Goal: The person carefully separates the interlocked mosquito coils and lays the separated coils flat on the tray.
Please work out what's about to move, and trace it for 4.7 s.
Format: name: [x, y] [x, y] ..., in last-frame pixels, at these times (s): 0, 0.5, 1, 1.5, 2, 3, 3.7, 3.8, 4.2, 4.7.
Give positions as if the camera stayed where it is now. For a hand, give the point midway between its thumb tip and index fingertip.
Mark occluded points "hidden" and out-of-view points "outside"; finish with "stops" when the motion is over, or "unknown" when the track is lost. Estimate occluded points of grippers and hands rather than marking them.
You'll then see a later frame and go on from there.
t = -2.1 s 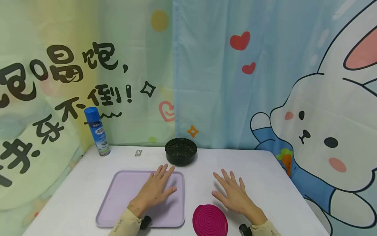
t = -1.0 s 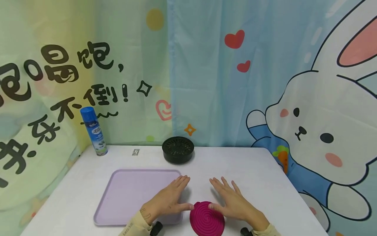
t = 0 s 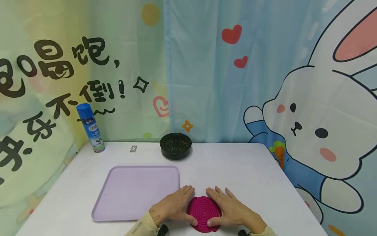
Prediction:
magenta spiral mosquito coil: [204, 214] [204, 214] [204, 214] [204, 214] [204, 214] [205, 214] [206, 213] [205, 212] [205, 208] [205, 197]
magenta spiral mosquito coil: [204, 214] [204, 214] [204, 214] [204, 215] [205, 215] [206, 215] [206, 214] [206, 213] [206, 209] [206, 197]
left hand: [201, 202] [201, 207] [203, 210] [203, 211] [203, 211] [203, 212] [202, 209] [202, 206] [202, 198] [201, 187]

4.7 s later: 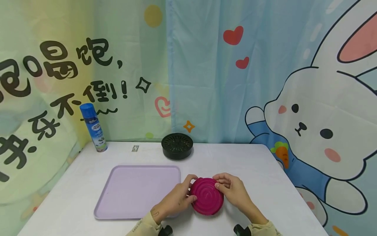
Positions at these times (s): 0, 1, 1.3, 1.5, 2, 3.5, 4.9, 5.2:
magenta spiral mosquito coil: [207, 196] [206, 184] [206, 182] [205, 180] [205, 179] [204, 177] stops
magenta spiral mosquito coil: [207, 197] [206, 184] [206, 183] [206, 181] [206, 180] stops
left hand: [202, 186] [199, 180] [199, 179] [198, 178] [198, 174] [195, 173] stops
right hand: [218, 179] [221, 172] stops

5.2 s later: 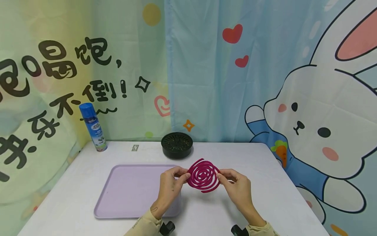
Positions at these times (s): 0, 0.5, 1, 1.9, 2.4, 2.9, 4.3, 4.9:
magenta spiral mosquito coil: [203, 174] [202, 174] [202, 173] [200, 172] [198, 172] [196, 172] [178, 171] [171, 172]
magenta spiral mosquito coil: [204, 177] [204, 177] [205, 176] [206, 176] [209, 176] stops
left hand: [195, 171] [194, 171] [194, 172] [191, 170] [190, 170] [188, 169] [171, 169] [164, 170]
right hand: [221, 171] [221, 171] [222, 171] [223, 171] [226, 170] stops

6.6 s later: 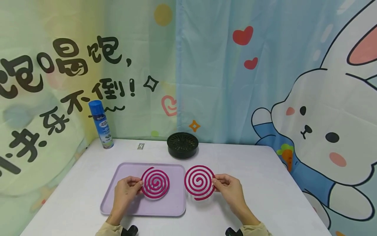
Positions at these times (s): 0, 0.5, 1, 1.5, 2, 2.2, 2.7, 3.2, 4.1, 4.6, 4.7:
magenta spiral mosquito coil: [156, 184] [154, 186] [154, 187] [154, 187] [154, 187] [154, 187] [152, 187] [146, 187] [138, 186] stops
magenta spiral mosquito coil: [200, 182] [198, 183] [197, 182] [197, 183] [196, 183] [195, 183] [191, 184] [185, 184] [176, 187] [172, 187] [171, 188]
left hand: [148, 180] [147, 181] [146, 182] [149, 180] [165, 181] [168, 181] [166, 185] [161, 183] [152, 182] stops
right hand: [216, 176] [214, 177] [214, 177] [213, 177] [212, 177] [211, 177] [207, 178] [201, 177] [191, 179] [187, 180] [187, 181]

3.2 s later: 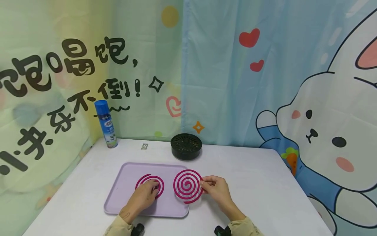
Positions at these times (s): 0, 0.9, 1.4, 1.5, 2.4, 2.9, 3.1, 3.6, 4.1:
magenta spiral mosquito coil: [150, 187] [141, 186] [139, 186] stops
magenta spiral mosquito coil: [188, 186] [179, 188] [175, 189] [174, 189] [171, 189] stops
left hand: [164, 184] [156, 182] [154, 182] [153, 182] [164, 182] [167, 185] stops
right hand: [204, 179] [195, 181] [191, 182] [190, 182] [188, 182] [187, 181] [187, 182] [182, 186] [182, 184]

